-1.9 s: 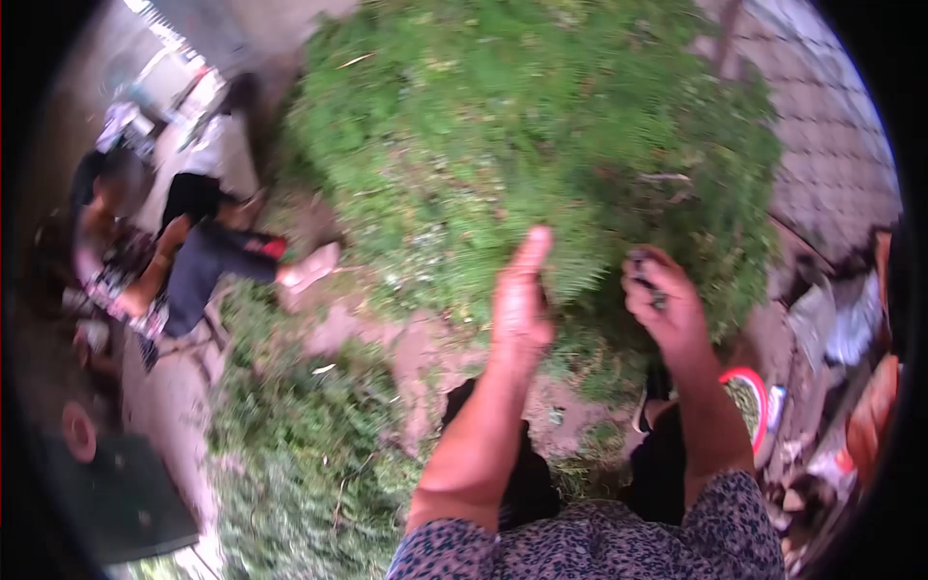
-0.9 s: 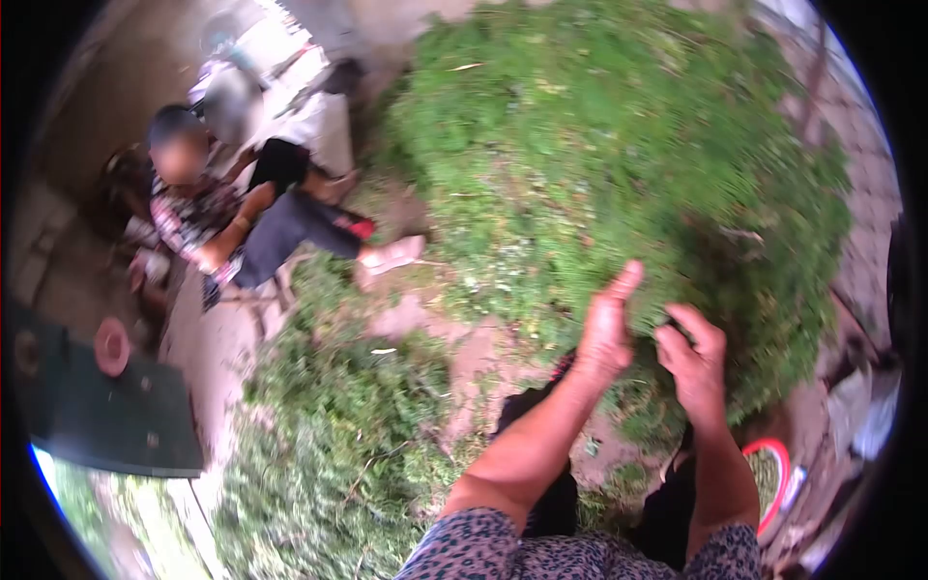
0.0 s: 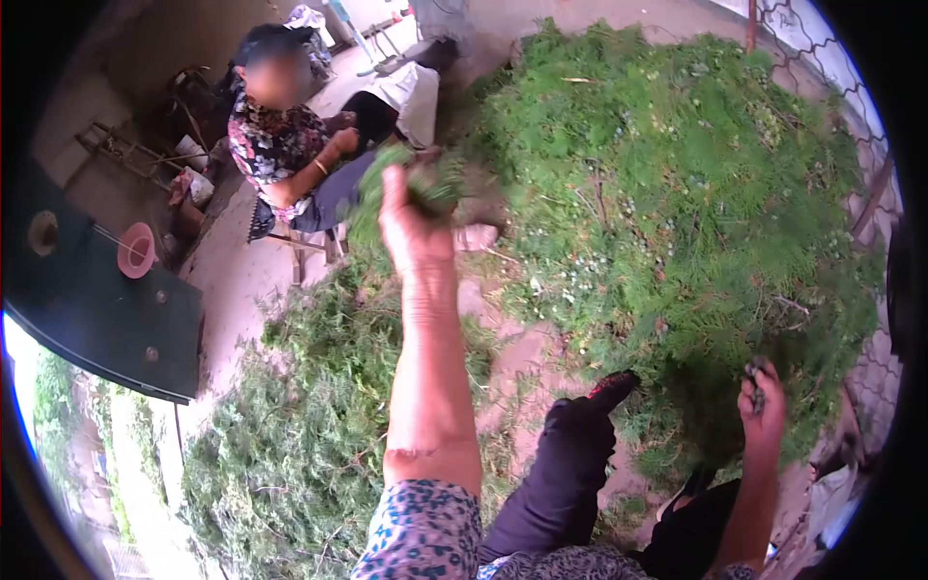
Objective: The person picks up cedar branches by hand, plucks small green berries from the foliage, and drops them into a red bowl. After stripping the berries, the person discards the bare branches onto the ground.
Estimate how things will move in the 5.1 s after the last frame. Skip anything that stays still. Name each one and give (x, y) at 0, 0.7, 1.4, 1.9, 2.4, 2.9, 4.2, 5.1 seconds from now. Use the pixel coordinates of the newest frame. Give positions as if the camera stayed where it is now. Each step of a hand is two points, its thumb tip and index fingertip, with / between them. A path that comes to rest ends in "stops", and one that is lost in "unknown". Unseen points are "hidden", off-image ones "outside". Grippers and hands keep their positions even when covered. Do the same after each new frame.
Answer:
leafy cedar sprig: (410, 186) (664, 374) (666, 354) (684, 338) (701, 333) (704, 317) (726, 348) (683, 354)
handful of small green berries: (757, 394) hidden hidden hidden hidden (753, 365) hidden hidden
left hand: (382, 165)/(408, 161) (659, 357)/(664, 360) (681, 372)/(676, 359) (693, 346)/(689, 338) (725, 353)/(715, 337) (716, 330)/(710, 318) (715, 312)/(718, 310) (689, 343)/(683, 331)
right hand: (764, 370)/(761, 361) (684, 389)/(693, 382) (673, 379)/(674, 377) (707, 356)/(717, 336) (733, 341)/(737, 334) (759, 333)/(753, 326) (789, 495)/(786, 495) (775, 527)/(774, 523)

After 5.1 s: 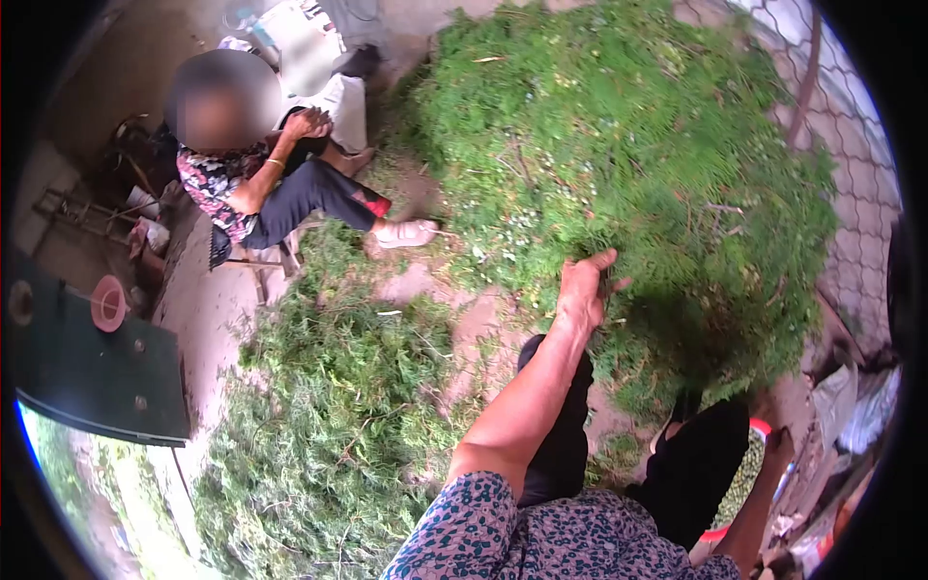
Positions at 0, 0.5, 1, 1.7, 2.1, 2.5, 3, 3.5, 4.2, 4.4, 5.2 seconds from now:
leafy cedar sprig: (606, 264) (398, 318) (482, 370) (404, 309) (450, 375) (430, 387) hidden hidden hidden hidden hidden
left hand: (607, 251)/(601, 244) (395, 337)/(397, 333) (497, 398)/(507, 383) (407, 322)/(404, 311) (457, 385)/(452, 369) (435, 395)/(429, 386) (318, 455)/(318, 456) (470, 273)/(474, 264) (650, 232)/(641, 226) (638, 221)/(632, 218) (641, 221)/(637, 218)
right hand: (780, 435)/(778, 431) (712, 326)/(708, 322) (684, 328)/(680, 328) (675, 337)/(672, 337) (686, 341)/(682, 334) (782, 424)/(785, 414) (778, 457)/(781, 453) (751, 355)/(755, 347) (665, 136)/(668, 129) (645, 120)/(652, 115) (733, 179)/(736, 168)

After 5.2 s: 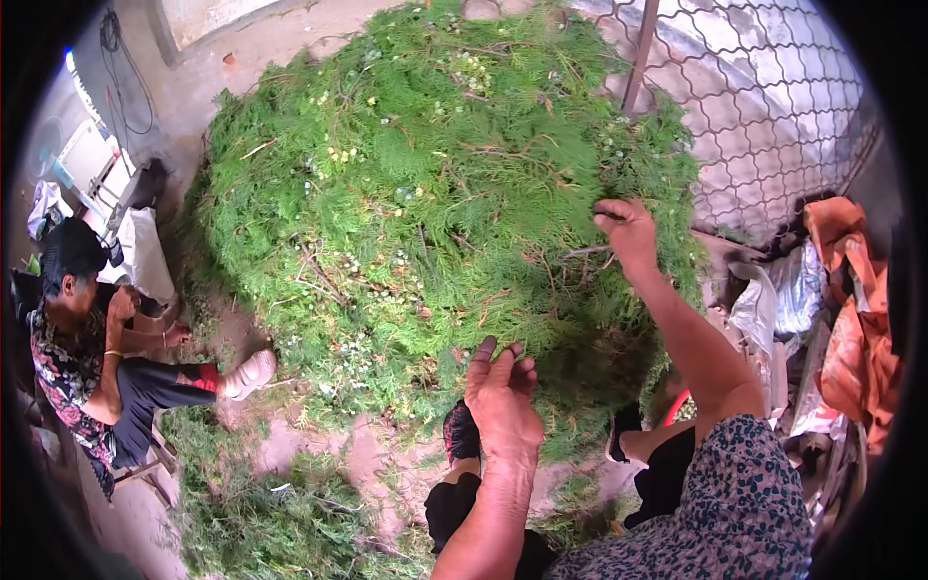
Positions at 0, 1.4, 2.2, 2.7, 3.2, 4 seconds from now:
cedar branch with long woody stem: (534, 186) (545, 333) (609, 318) (616, 319) (620, 330) (606, 354)
left hand: (505, 353)/(495, 340) (500, 307)/(495, 296) (613, 346)/(604, 327) (621, 366)/(607, 344) (609, 365)/(601, 337) (618, 360)/(595, 333)
right hand: (600, 214)/(599, 198) (590, 382)/(588, 373) (641, 332)/(642, 341) (658, 333)/(652, 329) (653, 344)/(654, 347) (635, 355)/(636, 354)

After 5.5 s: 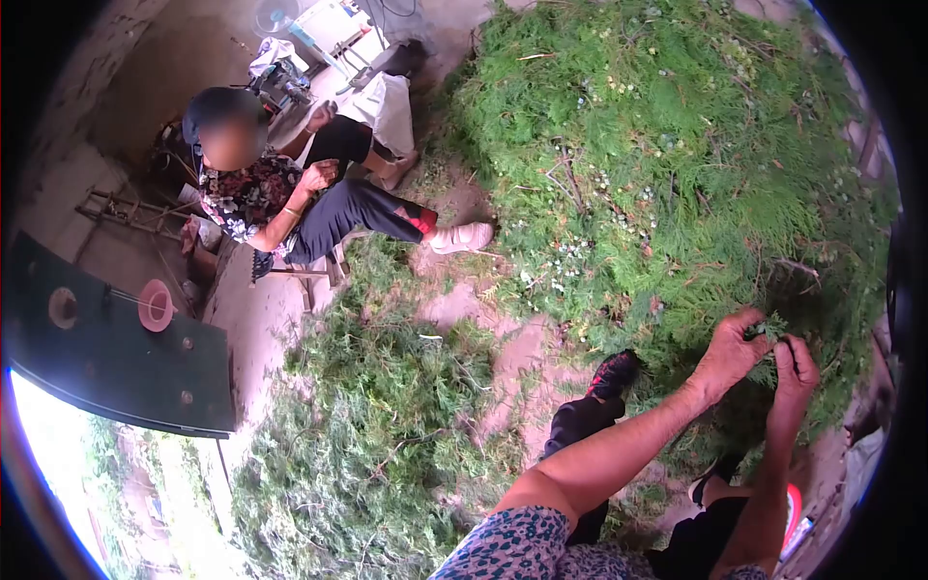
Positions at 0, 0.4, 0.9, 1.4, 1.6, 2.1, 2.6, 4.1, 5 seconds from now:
cedar branch with long woody stem: (751, 348) (759, 360) (764, 336) (767, 347) (766, 347) (763, 347) (775, 347) (765, 347) (762, 351)
left hand: (767, 340)/(771, 327) (766, 357)/(767, 354) (766, 356)/(766, 288) (767, 371)/(780, 320) (771, 353)/(766, 334) (768, 362)/(761, 340) (777, 357)/(782, 342) (778, 338)/(769, 318) (771, 359)/(767, 343)
right hand: (781, 347)/(780, 340) (787, 348)/(785, 346) (804, 341)/(800, 331) (782, 354)/(791, 341) (787, 355)/(794, 345) (812, 346)/(807, 338) (794, 353)/(791, 343) (773, 363)/(772, 350) (778, 367)/(783, 357)

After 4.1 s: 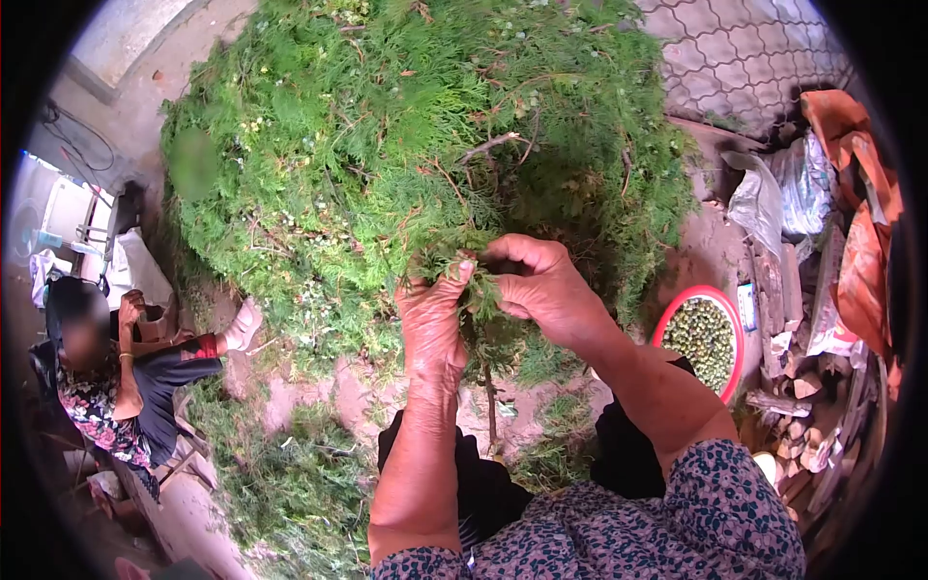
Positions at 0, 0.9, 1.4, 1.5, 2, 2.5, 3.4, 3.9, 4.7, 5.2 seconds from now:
cedar branch with long woody stem: (464, 275) (474, 275) (413, 268) (422, 264) (401, 269) (435, 240) (445, 246) (442, 262) (419, 247) (444, 245)
handful of small green berries: hidden hidden (514, 296) (501, 306) hidden hidden hidden hidden (547, 248) (551, 250)
left hand: (468, 256)/(452, 241) (486, 277)/(477, 260) (396, 244)/(417, 239) (407, 244)/(415, 241) (372, 251)/(389, 240) (439, 254)/(409, 237) (461, 269)/(459, 260) (474, 273)/(463, 232) (437, 255)/(420, 246) (452, 249)/(447, 256)
right hand: (486, 283)/(479, 269) (506, 274)/(503, 261) (497, 259)/(485, 256) (479, 281)/(474, 275) (456, 324)/(456, 308) (470, 300)/(472, 288) (493, 256)/(480, 242) (489, 268)/(489, 251) (532, 214)/(519, 206) (519, 228)/(509, 219)

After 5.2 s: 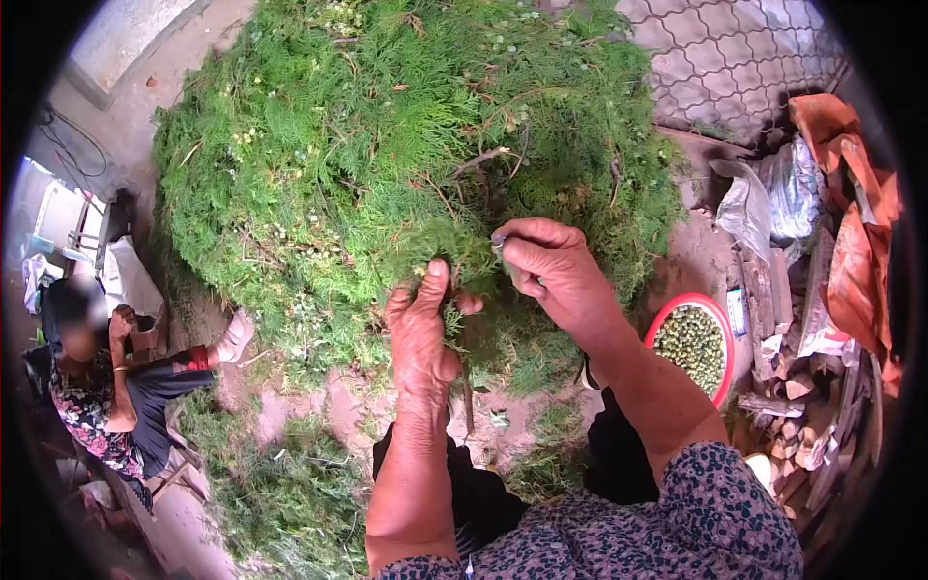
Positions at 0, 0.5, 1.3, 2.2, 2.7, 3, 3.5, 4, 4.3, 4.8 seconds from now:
cedar branch with long woody stem: (438, 261) (440, 271) (445, 280) (594, 385) (684, 442) (663, 496) (610, 510) (583, 425) (562, 428) (527, 454)
left hand: (445, 265)/(441, 272) (476, 284)/(466, 273) (449, 272)/(450, 270) (508, 363)/(524, 383) (658, 458)/(692, 425) (613, 531)/(658, 503) outside/(570, 529) (511, 469)/(511, 458) (530, 459)/(531, 469) (507, 458)/(503, 481)
right hand: (511, 245)/(502, 236) (526, 224)/(516, 218) (532, 223)/(522, 229) (745, 347)/(741, 332) (762, 397)/(753, 387) (654, 524)/(660, 494) (629, 488)/(614, 491) (578, 461)/(588, 458) (563, 459)/(573, 462) (571, 463)/(568, 449)

